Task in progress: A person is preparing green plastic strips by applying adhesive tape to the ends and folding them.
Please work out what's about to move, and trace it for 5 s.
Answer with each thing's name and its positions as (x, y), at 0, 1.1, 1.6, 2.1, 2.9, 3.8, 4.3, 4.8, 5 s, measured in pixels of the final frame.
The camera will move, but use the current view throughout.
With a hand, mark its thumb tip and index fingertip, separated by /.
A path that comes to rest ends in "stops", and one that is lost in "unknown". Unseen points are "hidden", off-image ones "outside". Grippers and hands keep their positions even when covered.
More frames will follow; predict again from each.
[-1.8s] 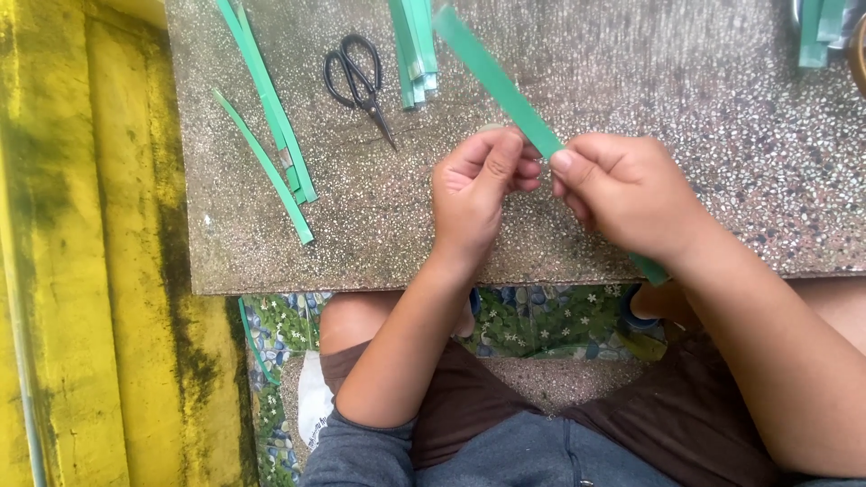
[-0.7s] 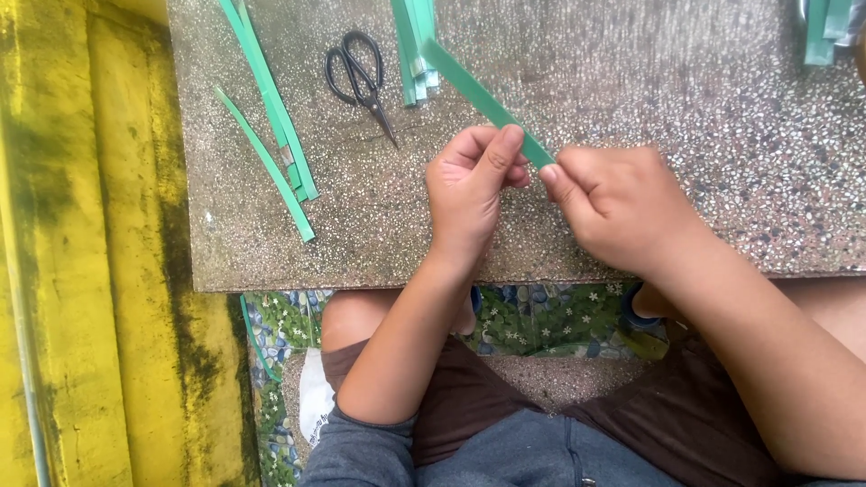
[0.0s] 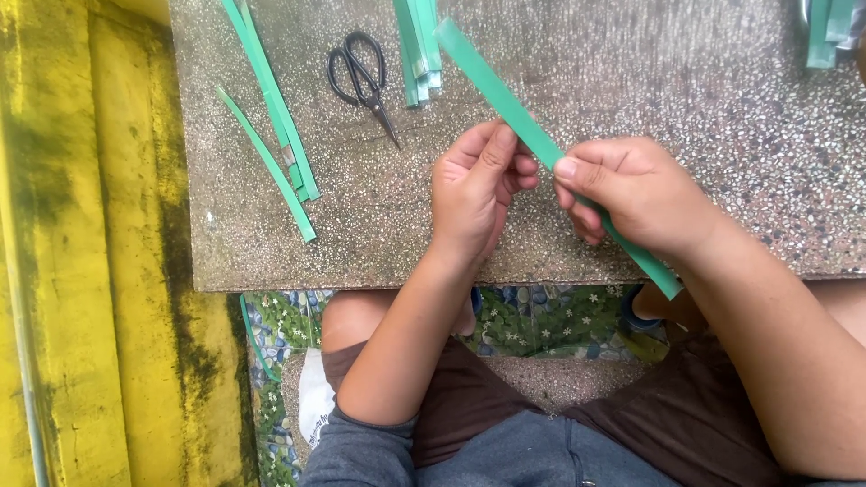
green plastic strip: (555, 162) (579, 173) (575, 177) (566, 163) (572, 196) (597, 200) (596, 205) (555, 156) (601, 212)
left hand: (507, 133)/(519, 129) (536, 148)/(544, 145) (528, 149)/(532, 147) (531, 142)/(532, 152) (512, 141)/(523, 142) (534, 148)/(545, 143) (531, 145)/(536, 145) (525, 138)/(529, 149) (524, 136)/(534, 139)
right hand: (559, 163)/(559, 207) (568, 147)/(566, 197) (558, 154)/(564, 211) (564, 152)/(577, 195) (554, 164)/(555, 210) (571, 141)/(565, 198) (562, 147)/(562, 205) (559, 147)/(564, 194) (566, 147)/(564, 201)

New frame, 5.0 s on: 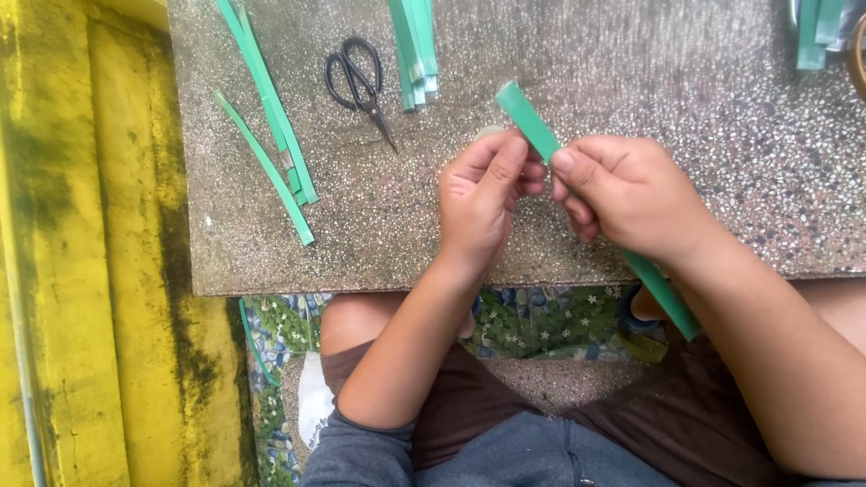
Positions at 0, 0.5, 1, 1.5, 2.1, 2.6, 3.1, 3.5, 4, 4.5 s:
green plastic strip: (595, 214) (592, 217) (542, 158) (590, 223) (586, 219) (584, 219) (583, 223) (530, 168) (538, 160) (667, 156)
left hand: (518, 139)/(528, 142) (515, 138)/(521, 135) (507, 140)/(514, 146) (501, 138)/(514, 135) (496, 134)/(505, 140) (476, 129)/(506, 134) (483, 132)/(501, 135) (484, 126)/(497, 146) (503, 141)/(503, 145) (500, 162)/(511, 145)
right hand: (559, 149)/(558, 203) (554, 153)/(553, 205) (551, 152)/(562, 195) (548, 158)/(549, 208) (542, 155)/(552, 209) (542, 155)/(549, 205) (540, 160)/(545, 215) (539, 161)/(545, 204) (554, 168)/(564, 190) (572, 158)/(564, 146)

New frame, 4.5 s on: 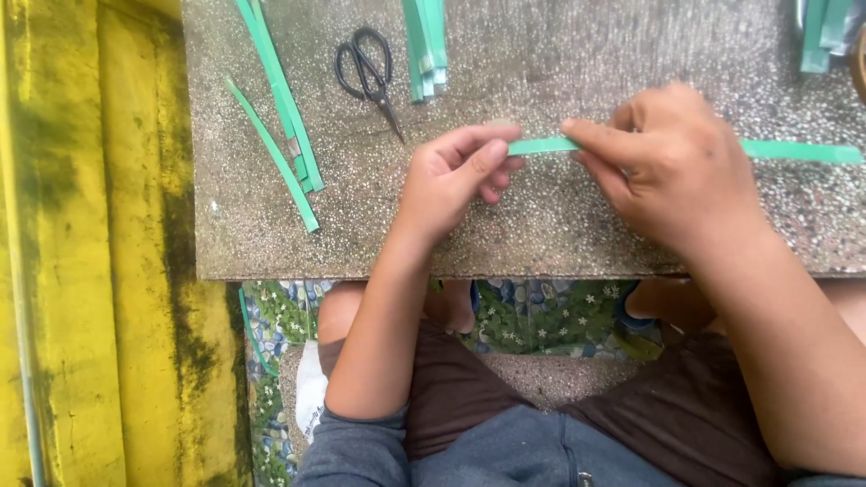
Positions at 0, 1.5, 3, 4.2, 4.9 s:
green plastic strip: (670, 147) (677, 174) (668, 175) stops
left hand: (506, 150)/(518, 135) (498, 175)/(490, 162) (514, 219)/(500, 207) (536, 225)/(520, 206) (531, 226)/(518, 205)
right hand: (577, 149)/(570, 137) (491, 137)/(508, 107) (524, 188)/(591, 182) (547, 185)/(597, 157) (571, 183)/(640, 181)

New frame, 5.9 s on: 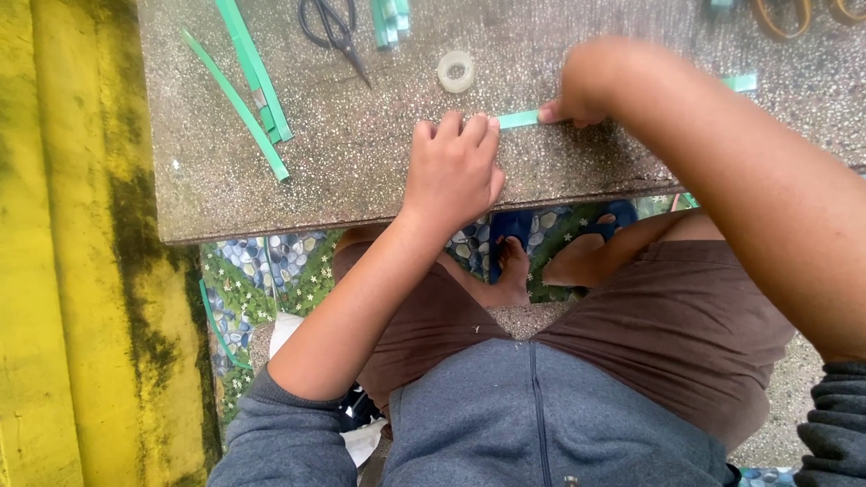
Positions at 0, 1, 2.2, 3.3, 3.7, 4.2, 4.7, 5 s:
left hand: (494, 160)/(486, 130) (544, 156)/(540, 132) (545, 154)/(544, 122) (541, 158)/(543, 121) (539, 158)/(545, 118) (538, 161)/(546, 116) (538, 161)/(546, 116) (522, 157)/(535, 117)
right hand: (539, 126)/(603, 131) (559, 119)/(617, 98) (599, 112)/(662, 100) (641, 105)/(713, 105) (672, 100)/(732, 116) (700, 97)/(759, 110) (701, 95)/(754, 105) (702, 99)/(750, 103)

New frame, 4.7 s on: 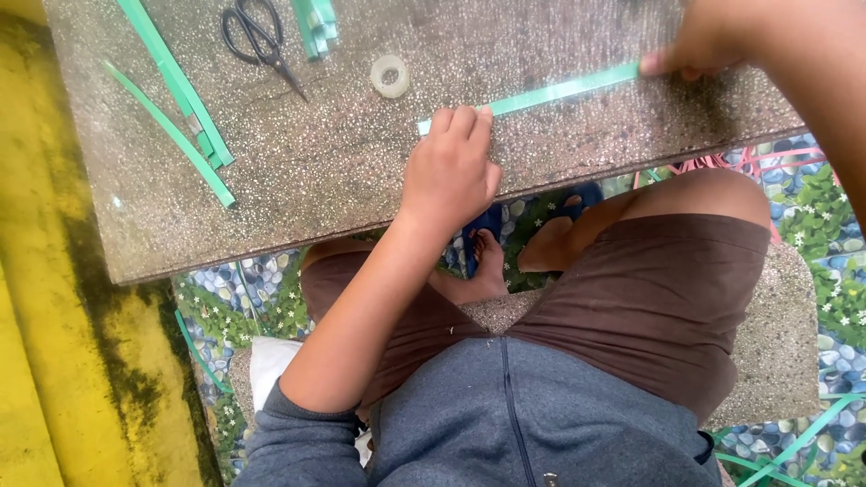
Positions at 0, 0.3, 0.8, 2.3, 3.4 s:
green plastic strip: (552, 93) (556, 92) (569, 89) (548, 104) (499, 123)
left hand: (484, 160)/(486, 114) (467, 158)/(475, 116) (471, 162)/(474, 121) (451, 134)/(447, 126) (505, 139)/(494, 85)
right hand: (639, 75)/(691, 80) (640, 79)/(686, 78) (682, 64)/(742, 71) (563, 100)/(550, 102) (524, 55)/(534, 64)

